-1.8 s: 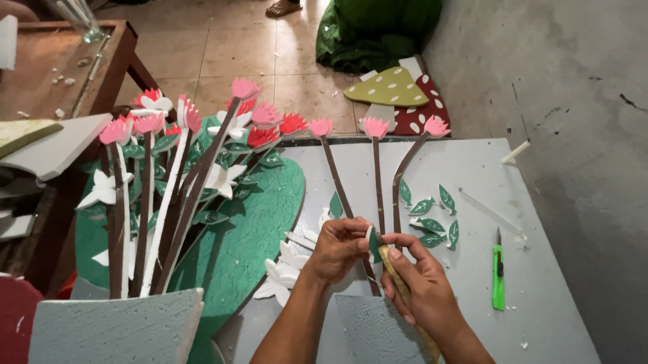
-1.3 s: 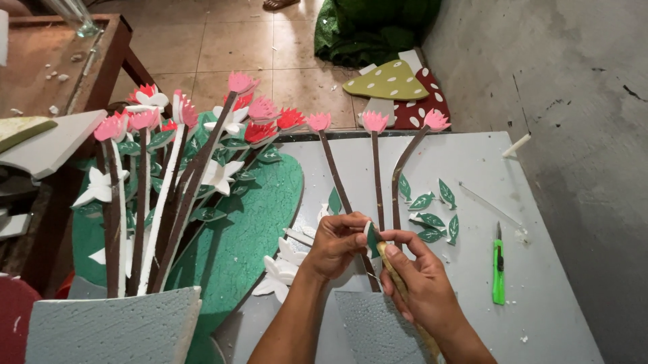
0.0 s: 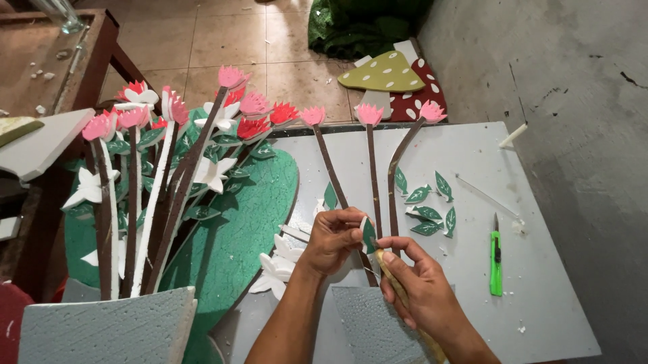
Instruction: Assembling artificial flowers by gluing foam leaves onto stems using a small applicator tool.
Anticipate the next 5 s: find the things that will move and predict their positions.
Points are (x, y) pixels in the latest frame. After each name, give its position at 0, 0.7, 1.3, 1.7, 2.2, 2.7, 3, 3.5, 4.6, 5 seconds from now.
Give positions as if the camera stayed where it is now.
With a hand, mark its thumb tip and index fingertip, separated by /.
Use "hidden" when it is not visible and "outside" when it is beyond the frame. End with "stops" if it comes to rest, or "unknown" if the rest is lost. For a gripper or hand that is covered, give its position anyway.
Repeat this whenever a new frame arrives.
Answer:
wooden-handled craft tool: (402, 293) (385, 278) (382, 273) (389, 279) (408, 288) (408, 289) (409, 293) (415, 297) (459, 196) (400, 240)
right hand: (386, 253)/(373, 249) (375, 262)/(369, 239) (370, 257)/(364, 237) (378, 262)/(369, 248) (390, 246)/(373, 240) (389, 245)/(373, 240) (387, 249)/(371, 246) (389, 252)/(373, 247) (435, 188)/(458, 166) (377, 236)/(381, 208)

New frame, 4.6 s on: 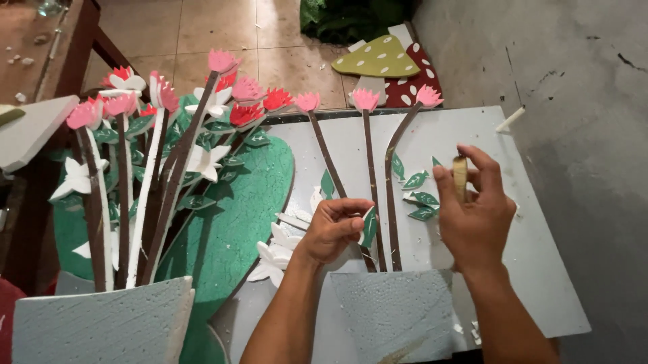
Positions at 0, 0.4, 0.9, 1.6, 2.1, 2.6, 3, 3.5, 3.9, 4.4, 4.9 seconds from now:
wooden-handled craft tool: (460, 180) (400, 225) (436, 260) (391, 263) (392, 266) (393, 265) (394, 265) (398, 282) (404, 288) stops
right hand: (435, 172)/(459, 149) (376, 222)/(380, 193) (432, 218)/(425, 195) (378, 250)/(377, 223) (378, 252)/(378, 225) (379, 253)/(376, 225) (381, 251)/(377, 223) (384, 254)/(374, 223) (389, 248)/(374, 230) stops

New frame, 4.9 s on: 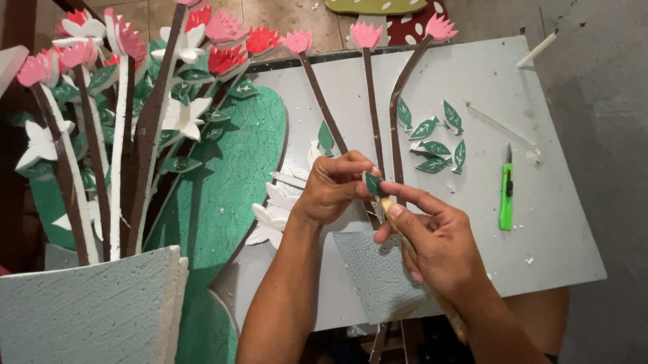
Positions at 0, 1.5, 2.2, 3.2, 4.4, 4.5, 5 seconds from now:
green foam leaf: (374, 184) (373, 180) (372, 183) (373, 185) (369, 170) stops
wooden-handled craft tool: (413, 253) (406, 231) (401, 229) (403, 233) (394, 232) (393, 232) (397, 243)
left hand: (366, 190)/(370, 166) (363, 179)/(374, 157) (363, 183)/(372, 161) (365, 183)/(376, 161) (358, 170)/(368, 145) (355, 169)/(364, 146) (356, 173)/(353, 151)
right hand: (394, 208)/(379, 185) (388, 215)/(384, 183) (385, 217)/(381, 184) (392, 212)/(378, 186) (381, 219)/(371, 176) (386, 210)/(375, 173) (386, 195)/(373, 171)

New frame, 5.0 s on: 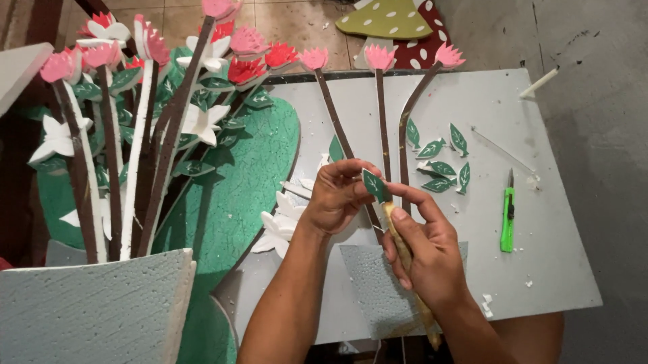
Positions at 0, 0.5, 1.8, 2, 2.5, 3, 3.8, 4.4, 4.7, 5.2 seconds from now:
green foam leaf: (375, 185) (376, 187) (380, 193) (381, 193) (382, 194) (378, 189) (378, 185) (384, 190) stops
wooden-handled craft tool: (406, 259) (407, 259) (416, 266) (416, 266) (413, 269) (422, 274) (385, 268) (407, 244) stops
left hand: (366, 188)/(364, 166) (366, 192)/(364, 169) (370, 196)/(374, 175) (370, 197)/(375, 177) (372, 198)/(375, 177) (368, 191)/(375, 167) (367, 185)/(374, 169) (372, 191)/(381, 173) (374, 194)/(383, 176) (373, 197)/(381, 179)
right hand: (397, 211)/(385, 187) (397, 212)/(385, 190) (403, 218)/(387, 195) (402, 218)/(387, 195) (399, 221)/(387, 196) (409, 230)/(396, 193) (374, 257)/(365, 210) (395, 224)/(393, 201) stops

